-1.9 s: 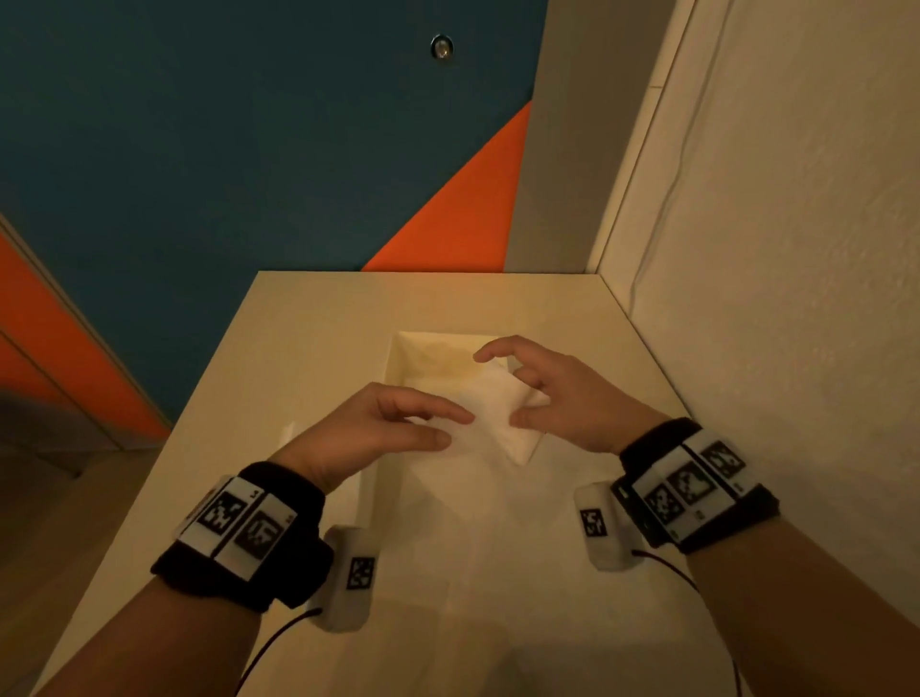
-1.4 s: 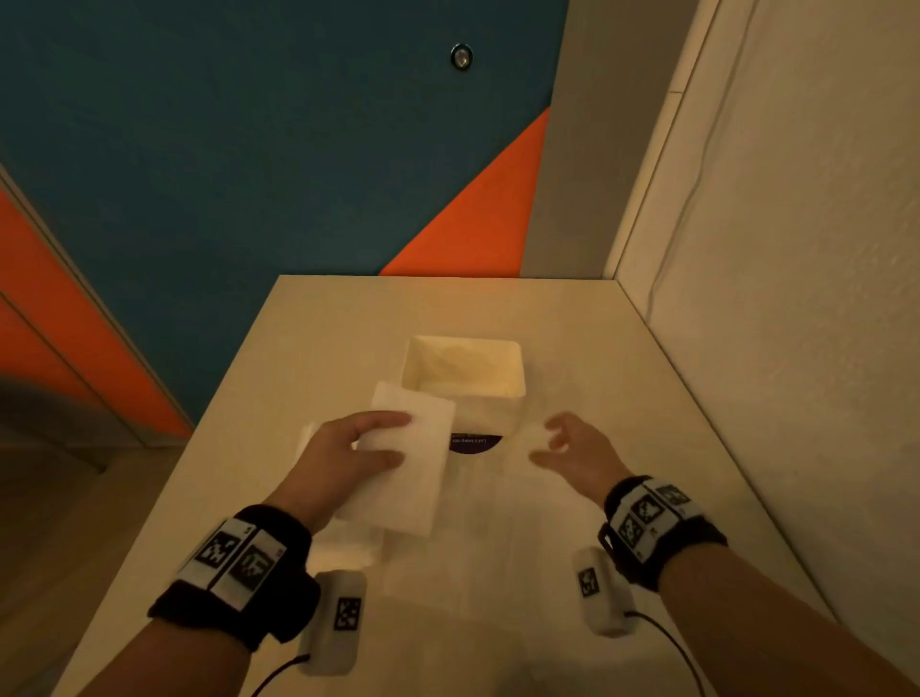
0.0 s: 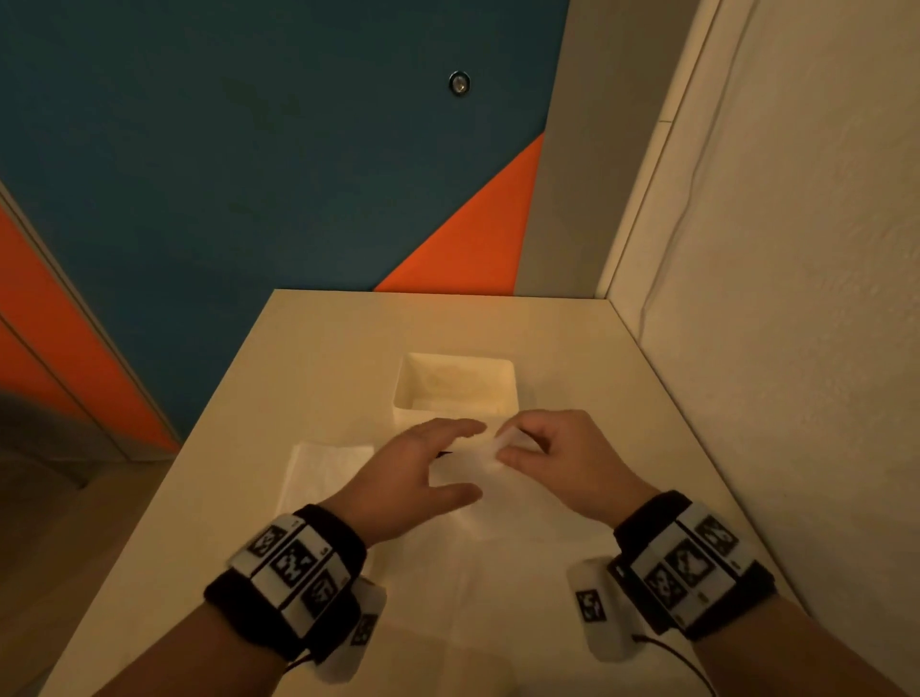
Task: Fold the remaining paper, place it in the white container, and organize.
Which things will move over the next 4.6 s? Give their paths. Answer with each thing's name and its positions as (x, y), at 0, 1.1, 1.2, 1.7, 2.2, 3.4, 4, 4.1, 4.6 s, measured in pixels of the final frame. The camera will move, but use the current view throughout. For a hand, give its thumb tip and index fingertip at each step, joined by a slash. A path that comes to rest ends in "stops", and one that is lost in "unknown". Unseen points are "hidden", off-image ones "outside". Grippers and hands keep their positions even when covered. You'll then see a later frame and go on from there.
white paper sheet: (500, 492) (514, 481) (516, 478) (505, 497) (428, 493) (330, 510) (319, 479) stops
white paper sheet: hidden hidden hidden hidden hidden (527, 557) (506, 471) (494, 471) (456, 441)
left hand: (486, 490)/(489, 422) (446, 443)/(464, 446) (448, 446)/(464, 441) (477, 469)/(499, 454) (407, 476)/(426, 453) (307, 504)/(316, 468) (463, 431)/(464, 409) (470, 419)/(485, 404) (429, 411)/(458, 416)
right hand: (497, 451)/(492, 448) (562, 444)/(549, 443) (567, 446)/(555, 450) (531, 440)/(532, 389) (513, 481)/(519, 443) (566, 503)/(557, 498) (522, 425)/(514, 416) (494, 427)/(482, 421) (519, 424)/(525, 405)

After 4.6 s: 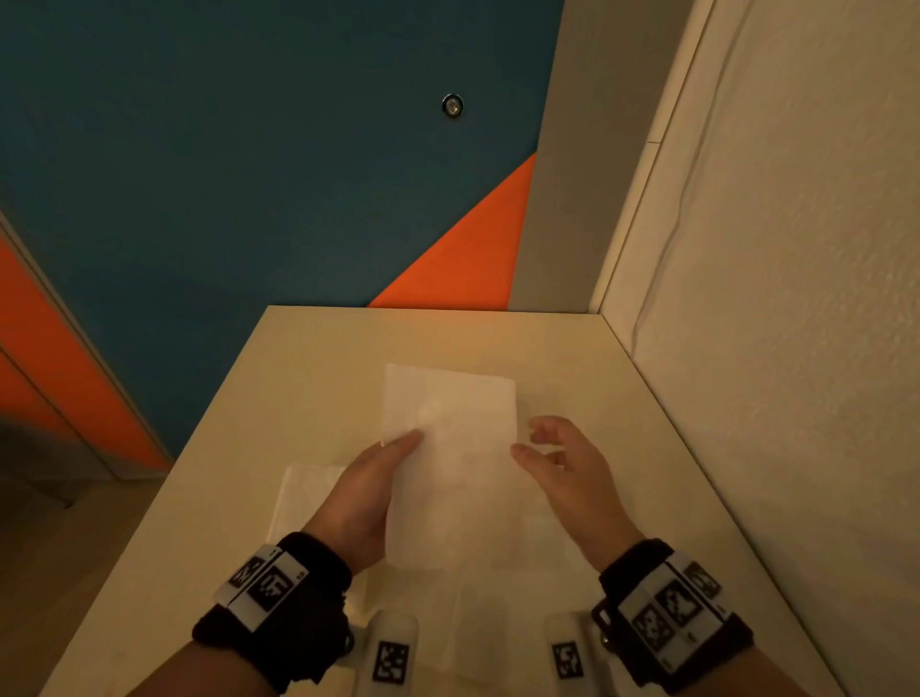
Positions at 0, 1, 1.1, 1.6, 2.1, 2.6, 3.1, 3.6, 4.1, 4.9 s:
white paper sheet: (451, 467) (489, 467) (492, 475) (401, 482) (326, 534) (308, 491) stops
white paper sheet: hidden hidden hidden hidden (484, 569) (484, 569) (482, 553) (475, 473) (491, 472) (502, 495)
left hand: (425, 433)/(453, 438) (433, 433)/(456, 428) (442, 446)/(462, 437) (385, 471)/(401, 439) (309, 522)/(315, 483) (366, 510)/(373, 471) (420, 525)/(399, 449) (435, 441)/(449, 451) (459, 453)/(468, 439) (463, 483)/(475, 458)
right hand: (515, 444)/(521, 425) (545, 442)/(542, 439) (537, 448)/(541, 441) (484, 476)/(489, 453) (488, 589)/(503, 523) (486, 591)/(510, 544) (491, 506)/(490, 514) (502, 432)/(512, 404) (537, 451)/(518, 430) (534, 471)/(547, 459)

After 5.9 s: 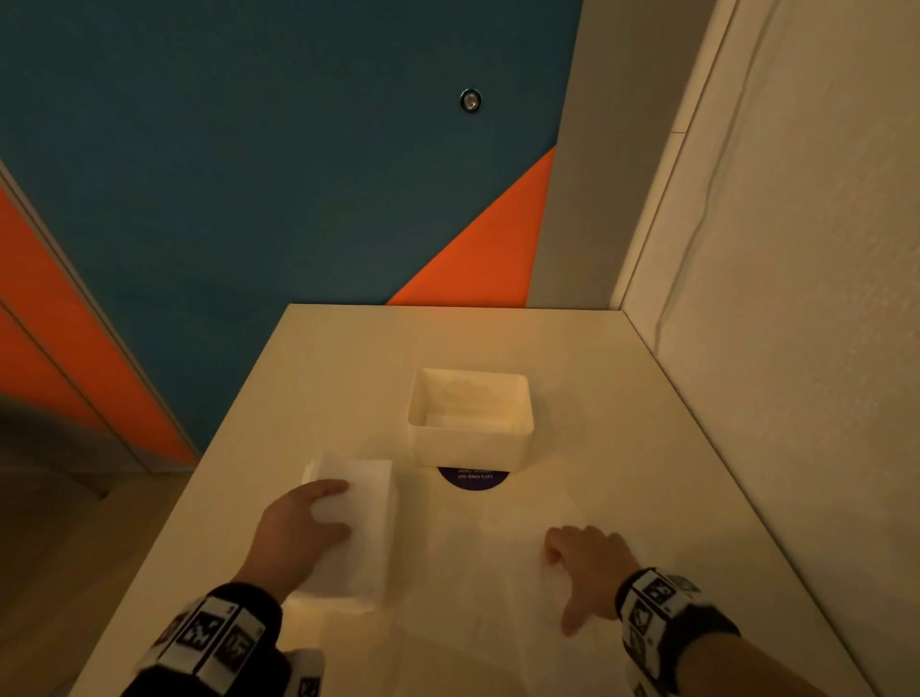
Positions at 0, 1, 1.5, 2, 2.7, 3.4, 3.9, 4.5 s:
white paper sheet: (352, 527) (332, 494) (332, 494) (332, 494) (332, 494) (332, 494) hidden hidden
white paper sheet: (535, 582) (539, 487) (507, 474) (517, 465) (522, 484) (401, 496) (349, 529) (318, 489)
left hand: (345, 527)/(350, 485) (446, 481)/(437, 465) (471, 442)/(487, 446) (456, 445)/(478, 437) (475, 468)/(482, 443) (386, 492)/(398, 452) (333, 530)/(343, 487) (332, 527)/(338, 491)
right hand: (557, 629)/(550, 562) (550, 444)/(538, 443) (550, 437)/(539, 411) (575, 470)/(545, 437) (559, 466)/(567, 397) (530, 517)/(538, 475) (527, 579)/(552, 493) (531, 582)/(533, 502)

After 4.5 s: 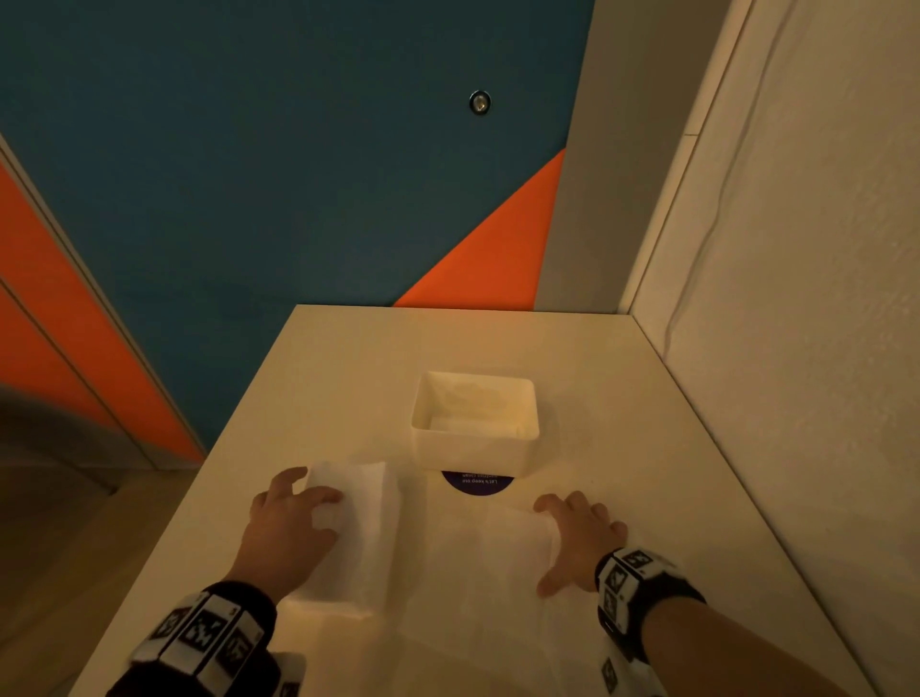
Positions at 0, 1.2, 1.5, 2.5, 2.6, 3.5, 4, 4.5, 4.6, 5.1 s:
white paper sheet: (517, 568) (527, 484) (517, 472) (513, 476) (510, 495) (339, 534) (343, 529) (341, 536) (329, 532) (329, 532)
white paper sheet: hidden hidden hidden hidden hidden (551, 585) (551, 585) (549, 579) (548, 578) (514, 500)
left hand: (334, 530)/(340, 494) (485, 458)/(496, 449) (475, 434)/(481, 411) (460, 471)/(479, 412) (470, 468)/(488, 418) (331, 525)/(340, 487) (354, 520)/(359, 474) (342, 535)/(342, 495) (344, 534)/(337, 494) (447, 485)/(432, 454)
right hand: (534, 591)/(537, 508) (561, 425)/(546, 407) (564, 445)/(551, 407) (562, 478)/(561, 461) (560, 477)/(554, 458) (562, 601)/(553, 518) (563, 598)/(560, 543) (560, 588)/(563, 553) (561, 566)/(565, 548) (541, 447)/(547, 443)

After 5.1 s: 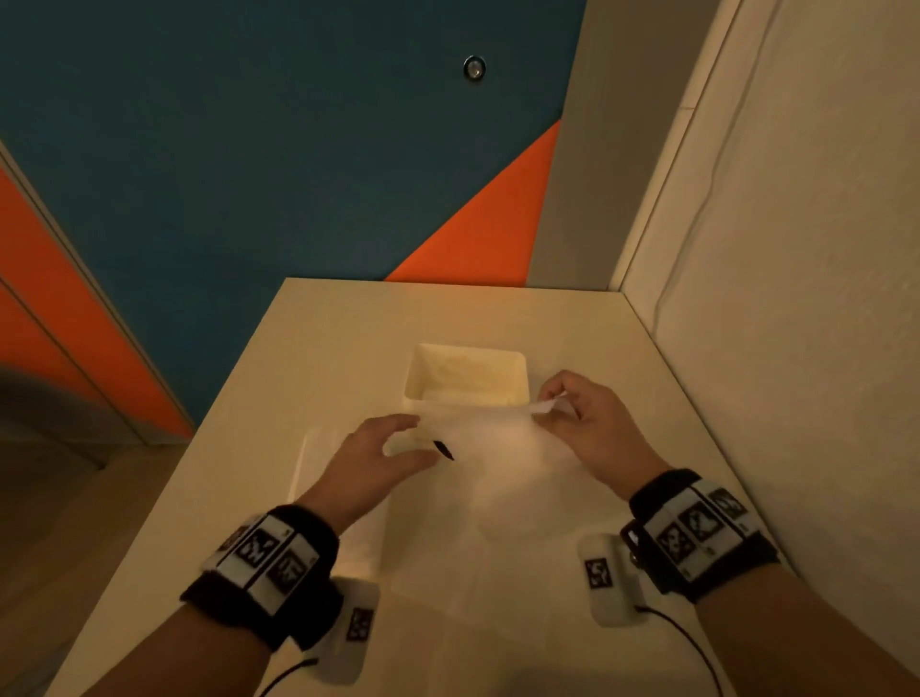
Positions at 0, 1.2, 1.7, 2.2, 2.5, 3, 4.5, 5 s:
white paper sheet: (506, 463) (498, 479) (502, 454) (466, 460) (363, 462) (339, 494) (333, 453) (333, 453)
white paper sheet: hidden hidden hidden hidden (471, 563) (471, 563) (482, 441) (499, 450)
left hand: (441, 449)/(426, 421) (430, 425)/(464, 428) (453, 445)/(467, 414) (459, 452)/(481, 418) (362, 457)/(368, 421) (331, 491)/(336, 452) (454, 411)/(468, 419) (453, 439)/(461, 420)
right hand: (533, 413)/(538, 409) (552, 451)/(541, 446) (553, 427)/(551, 389) (492, 402)/(490, 364) (509, 533)/(527, 488) (520, 564)/(540, 504) (534, 446)/(527, 423) (554, 447)/(538, 424)

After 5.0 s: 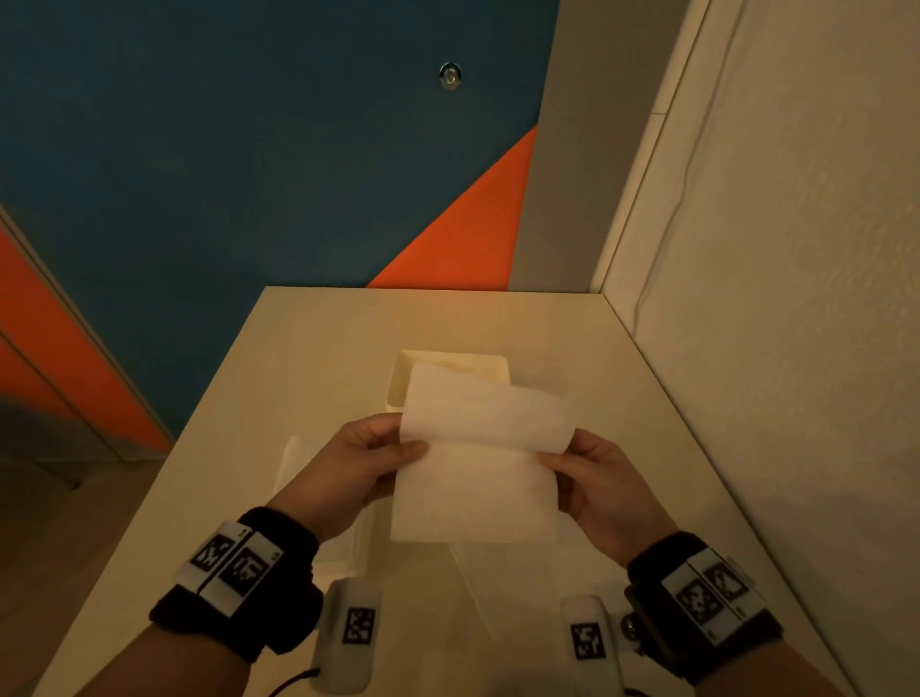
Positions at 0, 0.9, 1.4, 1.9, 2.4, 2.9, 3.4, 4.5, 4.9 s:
white paper sheet: (479, 457) (468, 495) (328, 508) (322, 507) (309, 462) stops
white paper sheet: hidden hidden (553, 556) (553, 556) (560, 544) (502, 423) (482, 429) (468, 480) (352, 482)
left hand: (434, 447)/(442, 427) (467, 487)/(490, 460) (329, 497)/(338, 467) (318, 499)/(325, 464) (324, 499)/(317, 458) (456, 438)/(466, 452) (437, 400)/(456, 401) (460, 470)/(487, 446) (343, 479)/(358, 450)
right hand: (536, 452)/(519, 429) (480, 437)/(481, 411) (558, 548)/(573, 485) (555, 558)/(576, 504) (565, 514)/(572, 498) (537, 392)/(525, 386) (530, 435)/(515, 404) (488, 426)/(485, 383) (548, 515)/(567, 484)

